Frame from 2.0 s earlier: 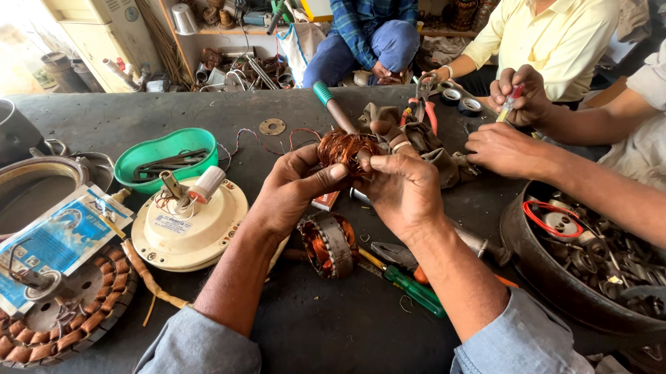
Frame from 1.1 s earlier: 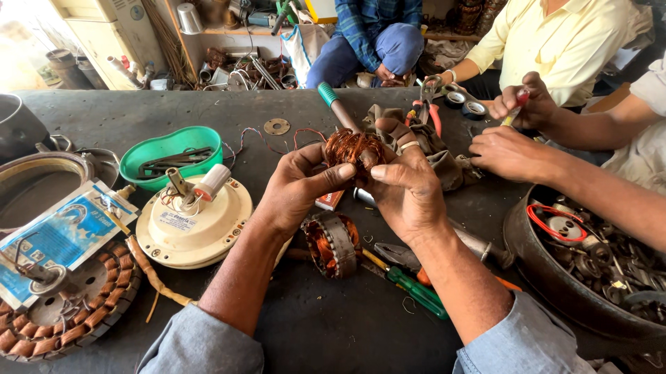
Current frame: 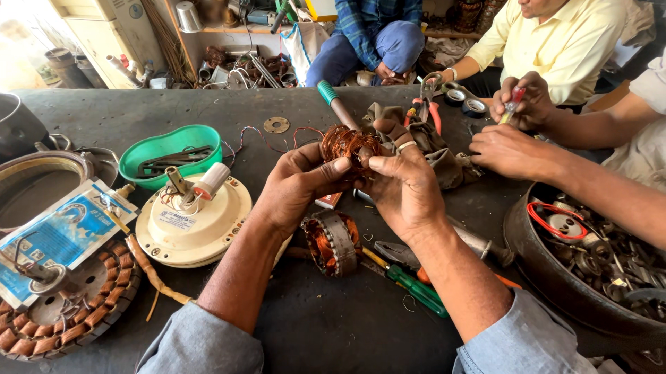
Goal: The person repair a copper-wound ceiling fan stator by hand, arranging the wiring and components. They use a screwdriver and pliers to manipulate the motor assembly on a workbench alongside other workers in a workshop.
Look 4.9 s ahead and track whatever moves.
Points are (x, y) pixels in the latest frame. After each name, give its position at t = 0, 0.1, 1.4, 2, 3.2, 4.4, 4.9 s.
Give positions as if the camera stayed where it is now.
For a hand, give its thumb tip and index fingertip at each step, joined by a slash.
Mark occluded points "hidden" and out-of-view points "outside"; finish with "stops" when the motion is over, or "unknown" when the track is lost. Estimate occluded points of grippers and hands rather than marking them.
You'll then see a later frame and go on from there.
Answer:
left hand: (344, 160)/(354, 152) (344, 159)/(355, 151) (351, 166)/(357, 157) (350, 164)/(354, 152) (349, 164)/(358, 151) (351, 167)/(357, 154) (354, 169)/(358, 155)

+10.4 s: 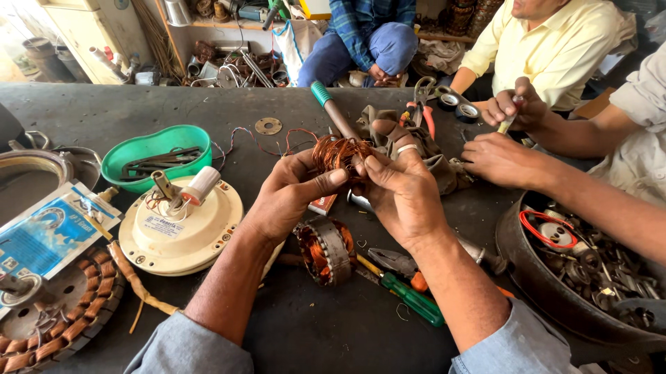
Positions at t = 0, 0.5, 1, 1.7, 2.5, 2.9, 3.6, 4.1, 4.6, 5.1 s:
copper wire coil bundle: (341, 157) (342, 159) (341, 154) (345, 159) (337, 158) (342, 155) (330, 145) (347, 158) (330, 147) (351, 157)
left hand: (346, 175)/(354, 161) (347, 177)/(356, 160) (343, 172)/(350, 159) (349, 179)/(354, 164) (334, 173)/(349, 158) (341, 175)/(343, 152) (324, 154)/(331, 142) (353, 180)/(344, 170) (324, 159)/(321, 144) (349, 178)/(340, 165)
right hand: (372, 159)/(377, 125) (366, 165)/(378, 126) (366, 164)/(377, 122) (378, 170)/(375, 131) (366, 168)/(363, 132) (359, 162)/(380, 133) (354, 164)/(350, 166) (365, 157)/(369, 153) (350, 163)/(347, 168) (359, 158)/(360, 154)

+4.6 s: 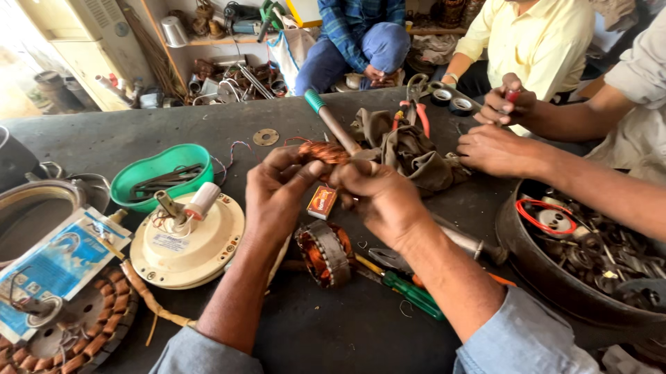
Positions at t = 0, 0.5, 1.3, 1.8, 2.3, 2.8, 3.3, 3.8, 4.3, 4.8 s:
copper wire coil bundle: (325, 155) (345, 163) (326, 162) (336, 166) (339, 171) (341, 167) (330, 165) (327, 166) (335, 165) (334, 156)
left hand: (319, 166)/(316, 153) (344, 183)/(334, 171) (320, 167)/(327, 164) (335, 177)/(336, 176) (346, 187)/(350, 178) (339, 188)/(338, 166) (337, 189)/(337, 168) (331, 184)/(334, 168) (340, 170)/(347, 160) (330, 162)/(340, 153)
right hand: (345, 169)/(343, 174) (353, 163)/(355, 159) (348, 169)/(346, 173) (348, 169)/(340, 152) (353, 163)/(357, 158) (349, 177)/(361, 136) (350, 173)/(372, 141) (349, 174)/(364, 147) (355, 176)/(375, 149) (364, 160)/(378, 137)

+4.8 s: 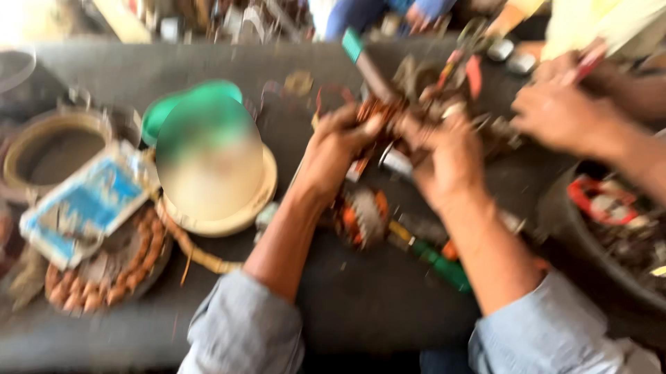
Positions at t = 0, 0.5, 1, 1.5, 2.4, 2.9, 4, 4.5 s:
left hand: (373, 120)/(385, 111) (387, 139)/(386, 126) (384, 129)/(384, 126) (369, 123)/(381, 113) (368, 120)/(369, 120) (370, 123)/(379, 117) (385, 136)/(382, 107) (376, 124)/(370, 96)
right hand: (412, 121)/(429, 95) (405, 125)/(417, 112) (410, 125)/(424, 101) (410, 128)/(428, 96) (412, 124)/(424, 97) (406, 127)/(423, 102) (411, 123)/(430, 106) (423, 118)/(432, 102)

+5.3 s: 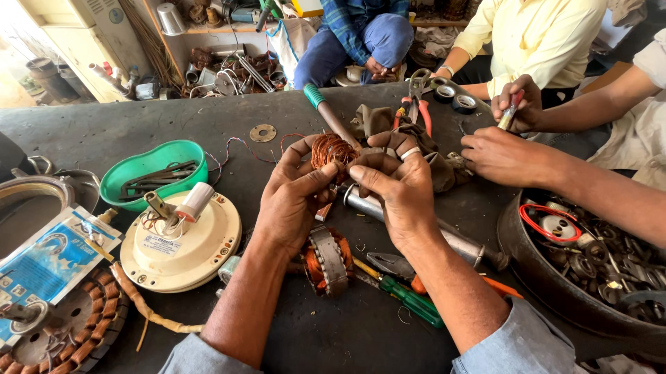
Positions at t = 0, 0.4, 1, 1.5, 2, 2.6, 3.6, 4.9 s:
left hand: (329, 167)/(323, 141) (334, 167)/(327, 140) (338, 170)/(329, 141) (337, 172)/(331, 141) (346, 180)/(329, 144) (334, 184)/(327, 145) (328, 182)/(327, 142) (327, 167)/(323, 144)

